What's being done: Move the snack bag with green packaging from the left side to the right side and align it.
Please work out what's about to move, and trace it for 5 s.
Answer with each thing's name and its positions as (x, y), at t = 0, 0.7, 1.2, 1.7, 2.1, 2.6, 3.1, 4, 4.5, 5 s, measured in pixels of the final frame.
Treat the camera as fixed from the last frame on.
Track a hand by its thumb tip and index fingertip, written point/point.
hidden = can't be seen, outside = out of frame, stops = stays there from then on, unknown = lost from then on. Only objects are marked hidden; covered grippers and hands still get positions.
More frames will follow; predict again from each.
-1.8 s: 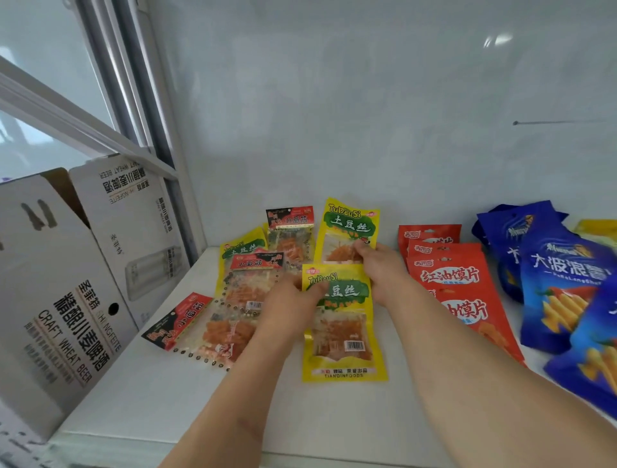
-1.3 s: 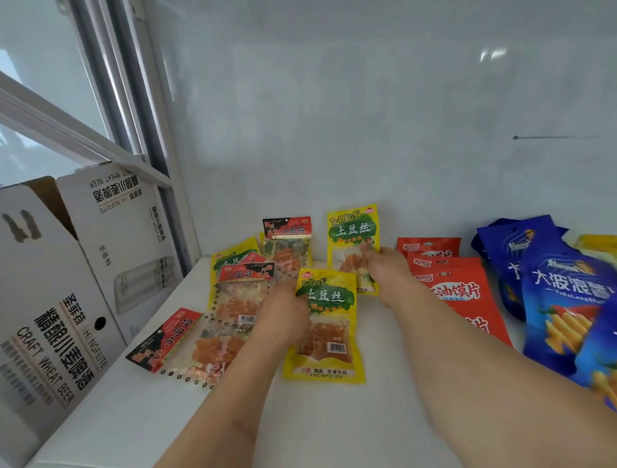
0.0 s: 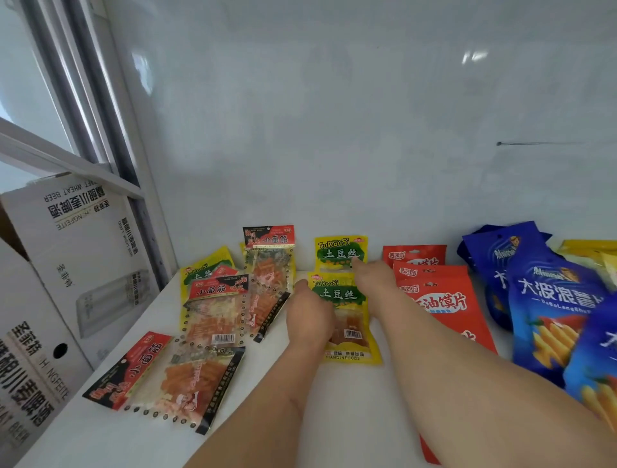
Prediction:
yellow-green shredded potato snack bag: (344, 318) (317, 302) stops
yellow-green shredded potato snack bag: (243, 251) (243, 251) (243, 251) (236, 251) (228, 239) (259, 219) (276, 229) (317, 219) (344, 316) (355, 327)
yellow-green shredded potato snack bag: (205, 273) (205, 273) (209, 272) (212, 271) (202, 261) (197, 265) (196, 262) (198, 239) (270, 339) (297, 380)
transparent snack bag with red header: (269, 262) (269, 262) (263, 260) (259, 258) (249, 256) (244, 251) (246, 248) (266, 268) stops
left hand: (316, 304)/(307, 285) (228, 270)/(228, 266) unknown
right hand: (351, 258)/(358, 273) (278, 250)/(285, 242) unknown

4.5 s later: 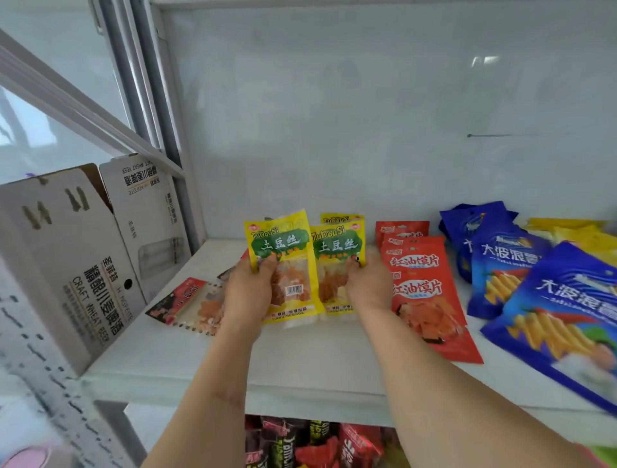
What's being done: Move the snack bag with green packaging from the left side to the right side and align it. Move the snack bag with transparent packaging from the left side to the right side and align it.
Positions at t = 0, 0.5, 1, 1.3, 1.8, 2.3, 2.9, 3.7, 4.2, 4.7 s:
yellow-green shredded potato snack bag: (339, 267) (349, 278) (339, 263) (346, 259) stops
yellow-green shredded potato snack bag: (283, 268) (301, 301) (335, 302) (337, 301) (349, 295) stops
transparent snack bag with red header: (279, 235) (279, 235) (279, 235) (279, 235) (279, 235) (279, 235) (266, 245) (268, 233) (269, 226) (264, 224)
transparent snack bag with red header: (249, 271) (249, 271) (249, 271) (249, 271) (249, 271) (254, 276) (238, 282) (222, 247) (238, 241) (252, 250)
left hand: (273, 253)/(280, 256) (289, 284)/(290, 280) (321, 298)/(320, 284) (327, 299)/(322, 284) (268, 262)/(260, 256) (255, 253)/(232, 255) (236, 274)/(220, 271) (207, 232)/(209, 231) (231, 233)/(233, 227) (246, 241)/(245, 235)
right hand: (354, 257)/(355, 262) (348, 287)/(357, 276) (351, 262)/(366, 265) (348, 274)/(361, 267) (307, 256)/(321, 241) (274, 238)/(284, 239) (267, 244)/(282, 253) (269, 229)/(280, 233) (278, 217)/(276, 231) (262, 231)/(272, 239)

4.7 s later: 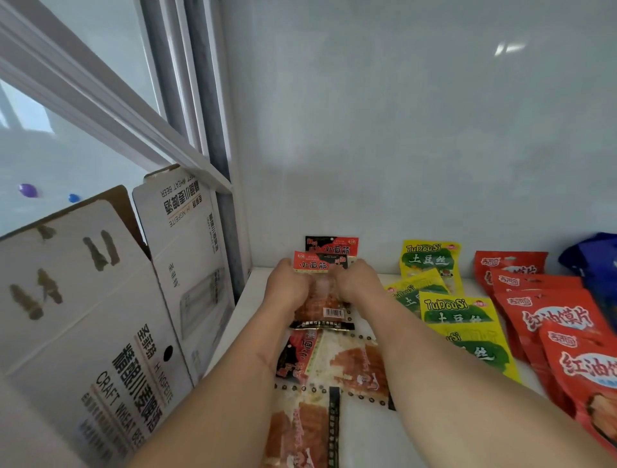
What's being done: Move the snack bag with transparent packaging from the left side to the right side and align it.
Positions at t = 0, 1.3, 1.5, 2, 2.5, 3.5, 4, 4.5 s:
transparent snack bag with red header: (322, 290) (318, 280) (318, 280) (318, 280) (318, 280) (318, 280) (318, 280) (320, 275)
transparent snack bag with red header: (342, 363) (315, 398) (319, 407) (326, 361) (327, 325) (324, 298) stops
transparent snack bag with red header: (294, 429) outside outside outside (264, 394) (319, 392) (321, 382) (320, 384)
left hand: (313, 278)/(312, 270) outside/(211, 434) outside/(181, 462) outside/(210, 416) (259, 370)/(239, 340) (307, 326)/(275, 307) (319, 297)/(301, 300) (311, 260)/(288, 269)
right hand: (332, 264)/(342, 273) (317, 409)/(360, 374) (313, 417)/(358, 412) (338, 370)/(365, 350) (351, 333)/(364, 323) (350, 319)/(369, 318) (342, 308)/(361, 299) (344, 246)/(342, 270)

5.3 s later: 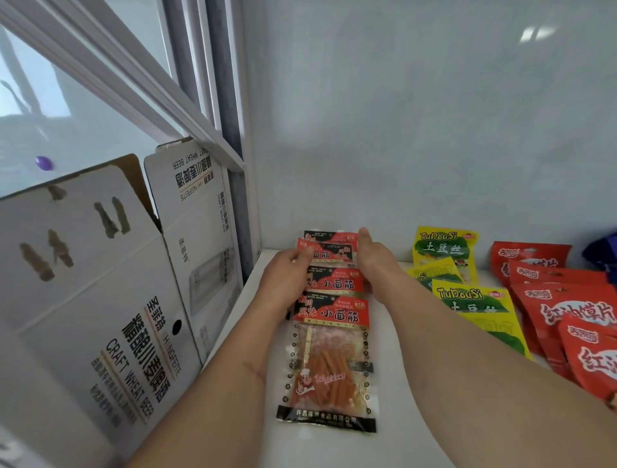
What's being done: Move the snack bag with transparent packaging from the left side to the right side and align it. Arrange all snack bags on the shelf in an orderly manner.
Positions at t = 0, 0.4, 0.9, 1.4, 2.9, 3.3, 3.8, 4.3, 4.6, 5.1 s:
yellow-green shredded potato snack bag: (430, 274) (430, 274) (430, 274) (430, 274) (430, 274) (432, 284) (466, 278) (465, 277) (449, 271) (422, 273)
yellow-green shredded potato snack bag: (470, 299) (470, 299) (470, 299) (470, 299) (470, 299) (470, 299) (464, 295) (466, 293) (448, 290) (441, 293)
yellow-green shredded potato snack bag: (496, 336) (496, 336) (496, 336) (496, 336) (496, 336) (477, 381) (462, 369) (475, 367) (483, 373) (487, 378)
left hand: (313, 244)/(319, 258) (320, 242)/(307, 255) (318, 275)/(313, 277) (336, 328)/(301, 281) (443, 306)/(390, 282) (460, 286)/(408, 291) (465, 266)/(435, 274) (464, 304)/(460, 304) (490, 342)/(444, 302) (530, 385)/(463, 321)
right hand: (363, 225)/(348, 255) (355, 240)/(358, 265) (348, 262)/(355, 269) (315, 253)/(332, 249) (486, 293)/(507, 269) (478, 325)/(500, 299) (475, 326)/(488, 297) (483, 322)/(485, 304) (476, 269)/(495, 246) (427, 264)/(435, 257)

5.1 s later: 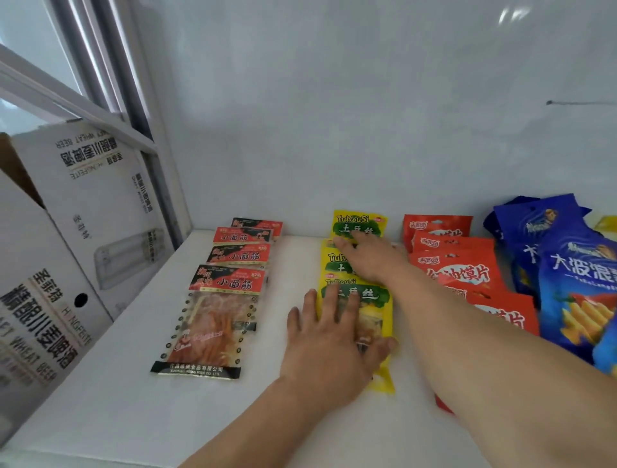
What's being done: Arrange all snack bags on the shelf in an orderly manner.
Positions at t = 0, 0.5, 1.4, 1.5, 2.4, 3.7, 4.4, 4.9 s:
yellow-green shredded potato snack bag: (359, 228) (343, 235) (340, 230) stops
red bread chip snack bag: (501, 323) (501, 323) (501, 323) (501, 323) (482, 354) (469, 346) (483, 345) (478, 337)
red bread chip snack bag: (458, 273) (458, 273) (458, 273) (458, 273) (441, 275) (429, 264) (419, 264) (421, 263)
red bread chip snack bag: (451, 245) (451, 245) (451, 245) (451, 245) (451, 245) (435, 241) (415, 242) (415, 246)
red bread chip snack bag: (437, 226) (437, 226) (437, 226) (437, 226) (437, 226) (437, 226) (423, 222) (409, 233)
left hand: (390, 336)/(354, 286) (381, 332)/(347, 316) (347, 287)/(309, 257) (346, 288)/(316, 262) (404, 278)/(367, 241) (449, 291)/(412, 264) (511, 346)/(457, 295) (520, 340)/(470, 293)
right hand: (336, 237)/(353, 231) (339, 225)/(345, 234) (374, 219)/(373, 241) (365, 228)/(367, 247) (445, 258)/(451, 249) (469, 240)/(458, 261) (420, 232)/(420, 224) (423, 216)/(410, 249)

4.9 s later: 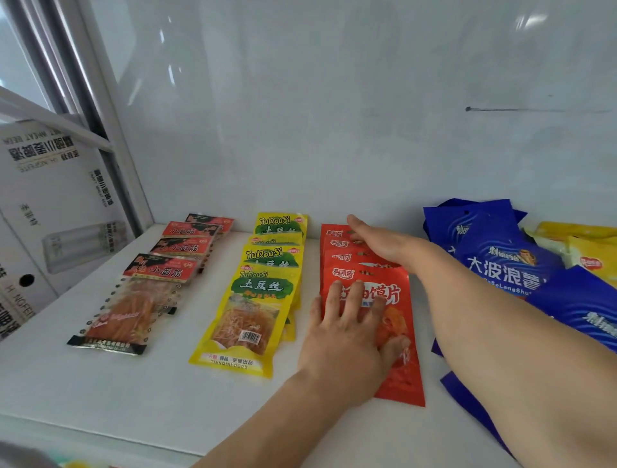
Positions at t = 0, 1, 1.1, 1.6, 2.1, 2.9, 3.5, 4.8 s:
red bread chip snack bag: (355, 262) (344, 277) (342, 277) (362, 258) stops
red bread chip snack bag: (347, 245) (342, 262) (342, 263) (358, 245) stops
blue wavy potato chip bag: (574, 318) (574, 318) (574, 318) (574, 318) (586, 393) (530, 360) (499, 347) (493, 344)
blue wavy potato chip bag: (506, 272) (506, 272) (506, 272) (506, 272) (506, 272) (506, 272) (504, 254) (502, 248)
left hand: (405, 333)/(380, 289) (395, 330)/(380, 294) (395, 330)/(380, 293) (399, 332)/(376, 287) (569, 381)/(500, 310) (518, 334)/(475, 307) (488, 270)/(458, 262) (482, 254)/(431, 225)
right hand: (347, 216)/(345, 248) (342, 241)/(359, 234) (345, 241)/(362, 233) (443, 294)/(466, 277) (603, 354)/outside (573, 291)/(613, 273) (523, 270)/(538, 263) (521, 268)/(525, 278)

